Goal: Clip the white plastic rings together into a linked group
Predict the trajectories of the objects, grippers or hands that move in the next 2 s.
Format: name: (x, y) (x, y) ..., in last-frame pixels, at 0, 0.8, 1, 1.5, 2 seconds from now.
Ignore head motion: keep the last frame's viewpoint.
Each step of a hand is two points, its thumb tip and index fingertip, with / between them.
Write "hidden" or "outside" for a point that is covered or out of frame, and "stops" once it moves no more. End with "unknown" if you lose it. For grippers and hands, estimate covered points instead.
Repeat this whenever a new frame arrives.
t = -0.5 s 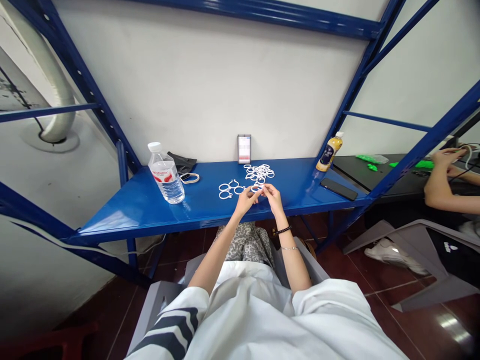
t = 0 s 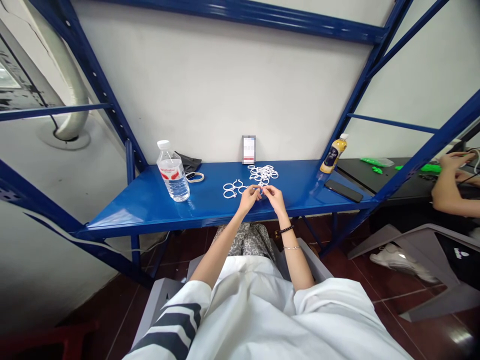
white plastic ring: (260, 188) (254, 194) (253, 195) (248, 199) (255, 193)
left hand: (260, 188)/(262, 190) (255, 194)/(257, 186) (255, 192)/(255, 181) (246, 203)/(249, 201) (248, 199)/(249, 187)
right hand: (263, 188)/(261, 190) (262, 181)/(258, 183) (264, 182)/(260, 183) (255, 199)/(250, 199) (262, 193)/(258, 193)

